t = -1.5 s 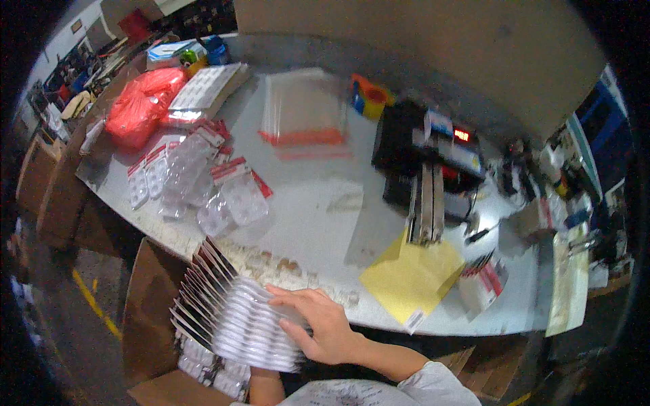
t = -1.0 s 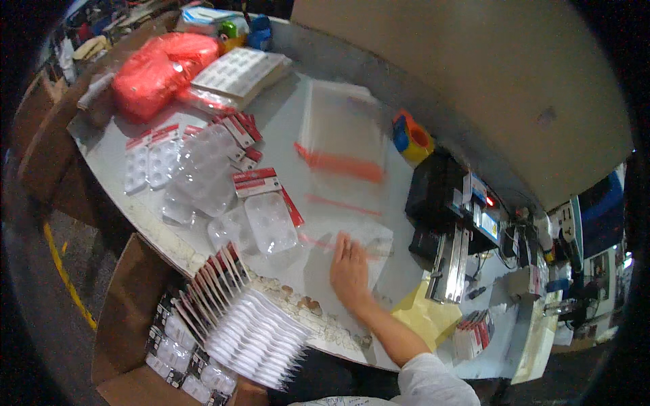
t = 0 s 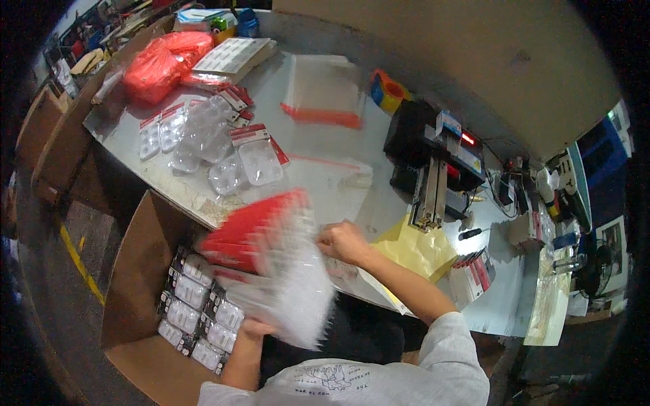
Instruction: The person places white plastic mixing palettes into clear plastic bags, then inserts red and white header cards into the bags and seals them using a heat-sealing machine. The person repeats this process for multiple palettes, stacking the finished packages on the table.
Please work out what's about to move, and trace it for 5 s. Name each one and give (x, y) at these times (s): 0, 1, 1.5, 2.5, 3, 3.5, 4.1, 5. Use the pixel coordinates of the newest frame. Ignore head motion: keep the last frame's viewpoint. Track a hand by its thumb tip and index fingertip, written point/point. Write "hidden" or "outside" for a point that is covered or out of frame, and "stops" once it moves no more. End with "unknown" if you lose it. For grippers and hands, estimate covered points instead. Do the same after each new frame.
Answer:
stack of white palettes with red header cards: (276, 269) (331, 295) (327, 291) (330, 309) (327, 307) (356, 297) (401, 229) (353, 214)
large clear self-seal bag: (330, 266) (327, 222) (326, 216) (346, 263) (324, 271) (378, 273) (415, 210) (354, 212)
left hand: (278, 339)/(281, 281) (338, 347)/(304, 290) (335, 342)/(319, 300) (324, 345)/(280, 299) (322, 324)/(282, 293) (343, 359)/(306, 303) (384, 283)/(347, 237) (323, 264)/(303, 238)
right hand: (325, 238)/(326, 235) (353, 273)/(357, 268) (327, 300)/(330, 291) (351, 321)/(357, 313) (333, 313)/(325, 303) (365, 330)/(352, 303) (410, 258)/(398, 242) (343, 241)/(337, 227)

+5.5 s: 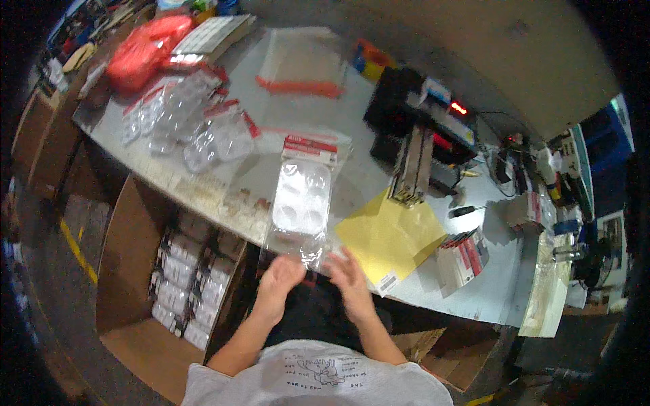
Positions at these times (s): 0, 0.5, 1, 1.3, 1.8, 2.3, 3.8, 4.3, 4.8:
stack of white palettes with red header cards: (305, 186) (305, 186) (305, 186) (305, 186) (305, 186) (302, 313) (299, 190) stops
large clear self-seal bag: (303, 201) (298, 206) (297, 209) (297, 214) (298, 217) (305, 312) (304, 194) stops
thin red adhesive liner strip: hidden (274, 277) (278, 278) (435, 375) hidden hidden hidden hidden hidden
white barcode sticker: (386, 283) (386, 283) (386, 283) (386, 283) (386, 283) (386, 283) (386, 283) (383, 299) (381, 296)
yellow backing sheet: (389, 240) (389, 240) (389, 240) (389, 240) (389, 240) (389, 240) (389, 240) (379, 245) (376, 245)
left hand: (300, 264)/(300, 254) (257, 264)/(254, 263) (258, 271)/(253, 275) (236, 264)/(241, 252) (261, 286)/(264, 282) (233, 301)/(234, 305) (345, 297)/(342, 308) (372, 295)/(371, 299) (371, 289)/(370, 293)
right hand: (332, 271)/(341, 252) (298, 283)/(292, 273) (283, 298)/(291, 281) (462, 356)/(468, 355) (341, 283)/(333, 275) (378, 300)/(374, 303) (404, 279)/(407, 263) (387, 286)/(390, 275) (386, 286)/(390, 280)

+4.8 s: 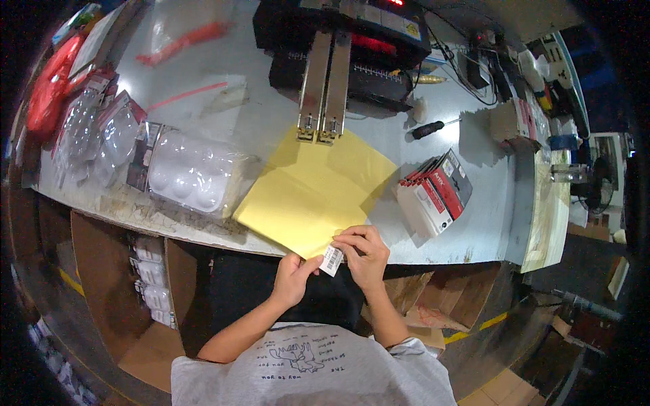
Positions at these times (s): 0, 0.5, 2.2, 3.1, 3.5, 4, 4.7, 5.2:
stack of white palettes with red header cards: (185, 167) (185, 167) (203, 328) hidden hidden hidden hidden hidden
large clear self-seal bag: (193, 171) (193, 171) (205, 329) hidden hidden hidden hidden hidden
white barcode sticker: (331, 261) (227, 190) hidden hidden hidden hidden hidden hidden
yellow backing sheet: (315, 195) (298, 209) (327, 174) stops
single packaged palette with red header: (120, 127) (120, 127) (120, 127) (115, 134) (124, 129) (111, 138) hidden hidden
single packaged palette with red header: (110, 164) (110, 164) (110, 164) (121, 155) (139, 193) (93, 155) hidden hidden
left hand: (318, 253)/(322, 255) (297, 249)/(295, 260) (201, 318)/(196, 338) (119, 154)/(110, 144) (140, 171)/(130, 178) (95, 137)/(77, 134) (359, 217)/(382, 196) (360, 327)/(369, 321)
right hand: (338, 244)/(340, 238) (242, 161)/(245, 151) (236, 224)/(223, 204) (139, 121)/(161, 100) (149, 148)/(164, 114) (119, 152)/(128, 139) (402, 378)/(402, 378) (390, 347)/(407, 355)

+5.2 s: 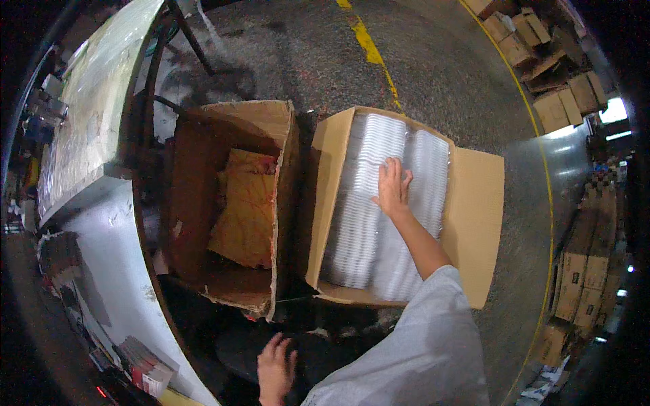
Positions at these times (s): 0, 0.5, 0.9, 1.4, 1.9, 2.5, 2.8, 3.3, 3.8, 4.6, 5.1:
stack of white palettes in clear sleeves: (368, 188) (374, 176) (371, 171) (365, 168) (365, 205) (347, 221) (356, 232) outside outside outside outside
stack of white palettes in clear sleeves: hidden hidden hidden hidden (383, 196) (352, 209) (361, 218) outside outside outside outside
left hand: (295, 354)/(289, 340) (312, 349)/(305, 337) (306, 337)/(299, 326) (306, 345)/(295, 329) (292, 336)/(282, 322) (296, 348)/(290, 337) (313, 340)/(294, 320) outside outside outside outside
right hand: (373, 199)/(383, 166) (375, 198)/(373, 162) (375, 194)/(368, 161) (368, 197)/(366, 169) (375, 224)/(381, 195) (357, 238)/(363, 206) (366, 251)/(368, 212) outside/(225, 400) outside outside outside

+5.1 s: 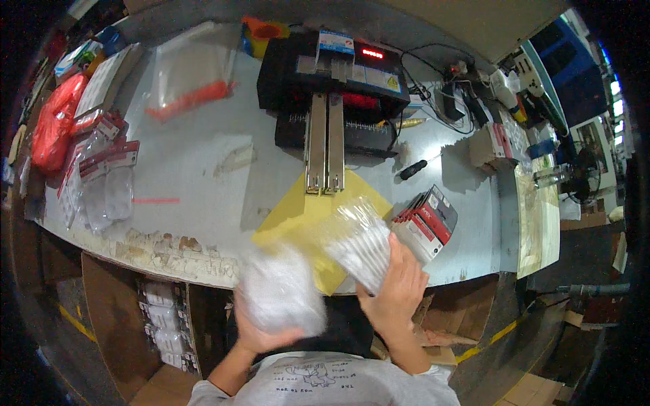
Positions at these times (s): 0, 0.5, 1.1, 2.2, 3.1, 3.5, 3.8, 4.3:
stack of white palettes in clear sleeves: (281, 292) (300, 275) (302, 255) stops
stack of white palettes in clear sleeves: (366, 249) (357, 266) (359, 272) stops
single white palette in clear sleeve: hidden (300, 277) (297, 278) (314, 289) (312, 295) (312, 298) (304, 296) (304, 298)
left hand: (296, 330)/(267, 280) (301, 285)/(272, 248) (278, 264)/(259, 241) (297, 239)/(307, 235) (304, 251)/(314, 251) (306, 256)/(315, 256) (294, 254)/(302, 253) (294, 256)/(303, 256)
right hand: (361, 281)/(392, 237) (352, 279)/(378, 244) (397, 258)/(427, 229) (433, 218)/(442, 202) (433, 218)/(440, 194) (448, 197)/(450, 190) (421, 151)/(420, 136) (418, 148)/(422, 149)

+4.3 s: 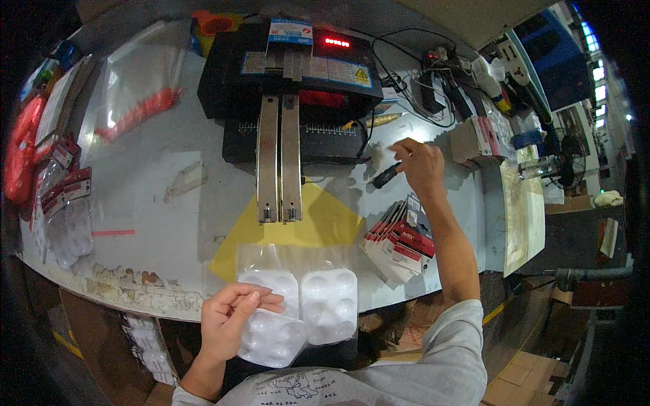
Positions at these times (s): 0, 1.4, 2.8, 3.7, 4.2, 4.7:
single white palette in clear sleeve: (271, 336) (267, 373) (304, 370) (289, 342) stops
left hand: (255, 295)/(265, 292) (243, 334)/(256, 330) (283, 332)/(292, 326) (261, 301)/(269, 299) stops
right hand: (393, 149)/(398, 148) (426, 229)/(424, 222) (407, 282)/(406, 280) (449, 237)/(437, 243) (424, 248)/(425, 244) (425, 246)/(428, 242)

